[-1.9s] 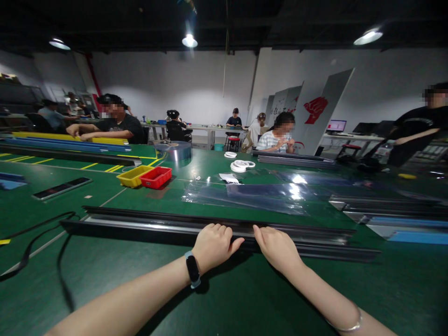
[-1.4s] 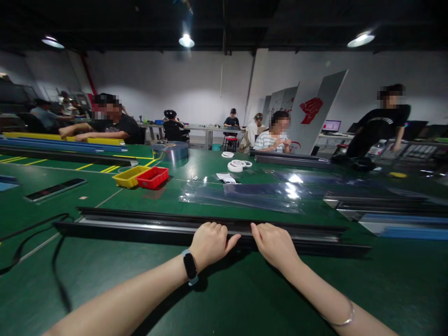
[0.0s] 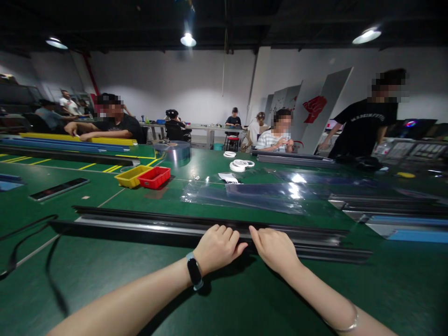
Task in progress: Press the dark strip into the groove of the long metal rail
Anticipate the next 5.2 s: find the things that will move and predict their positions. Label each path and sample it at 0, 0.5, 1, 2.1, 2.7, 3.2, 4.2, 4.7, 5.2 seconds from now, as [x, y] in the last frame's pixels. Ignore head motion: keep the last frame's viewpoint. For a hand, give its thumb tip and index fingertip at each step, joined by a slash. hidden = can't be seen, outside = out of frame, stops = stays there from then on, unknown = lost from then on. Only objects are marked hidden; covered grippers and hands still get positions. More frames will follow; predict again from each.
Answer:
right hand: [253, 231]/[260, 243] [254, 233]/[257, 238] [255, 235]/[254, 234] [254, 233]/[258, 241] [252, 235]/[254, 242] [251, 244]/[243, 241] [252, 252]/[247, 235] stops

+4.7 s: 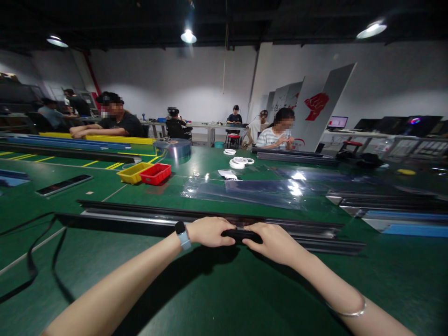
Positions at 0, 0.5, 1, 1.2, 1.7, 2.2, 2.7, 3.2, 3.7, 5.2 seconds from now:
left hand: [235, 243]/[238, 235] [235, 243]/[239, 235] [236, 241]/[238, 232] [235, 241]/[238, 233] [235, 240]/[238, 231] [234, 242]/[236, 232] [234, 242]/[235, 232] [231, 243]/[234, 230] [220, 239]/[224, 230] [236, 239]/[233, 232]
right hand: [248, 240]/[244, 229] [248, 240]/[245, 230] [250, 241]/[247, 230] [250, 242]/[253, 235] [248, 241]/[256, 237] [248, 241]/[256, 236] [248, 242]/[256, 237] [248, 243]/[254, 234] [246, 238]/[254, 234] [242, 238]/[245, 228]

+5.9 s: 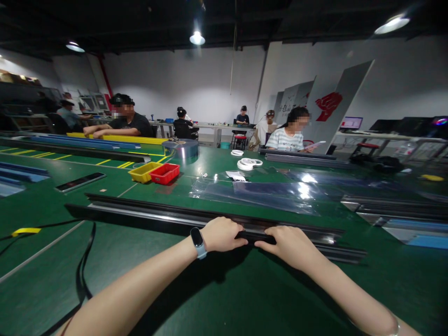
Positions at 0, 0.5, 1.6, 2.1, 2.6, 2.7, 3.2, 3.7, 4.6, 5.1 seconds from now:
long black metal rail: [219, 227] [217, 227] [216, 227] [215, 226] [215, 226] [215, 227] [215, 226] [215, 226] [212, 227] [208, 226]
right hand: [259, 243]/[265, 236] [261, 245]/[269, 240] [267, 249]/[279, 244] [270, 251]/[278, 241] [275, 250]/[281, 242] [275, 250]/[282, 243] [279, 250]/[287, 245] [284, 253]/[290, 247] [278, 252]/[279, 245] [271, 250]/[270, 242]

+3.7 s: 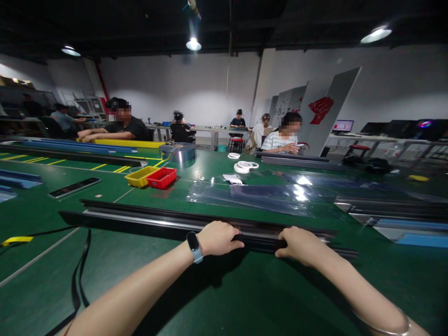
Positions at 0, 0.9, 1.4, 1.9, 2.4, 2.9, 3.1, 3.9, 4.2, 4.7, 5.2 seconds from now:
left hand: [244, 246]/[243, 235] [239, 245]/[237, 236] [237, 245]/[236, 235] [238, 247]/[230, 240] [245, 246]/[236, 239] stops
right hand: [279, 255]/[285, 249] [273, 254]/[275, 247] [266, 253]/[266, 244] [251, 248]/[246, 237] [250, 248]/[245, 236] [250, 249]/[244, 234] [250, 249]/[244, 235] [247, 241]/[246, 236] [248, 239]/[247, 236] [256, 229]/[256, 237] [256, 231]/[255, 236]

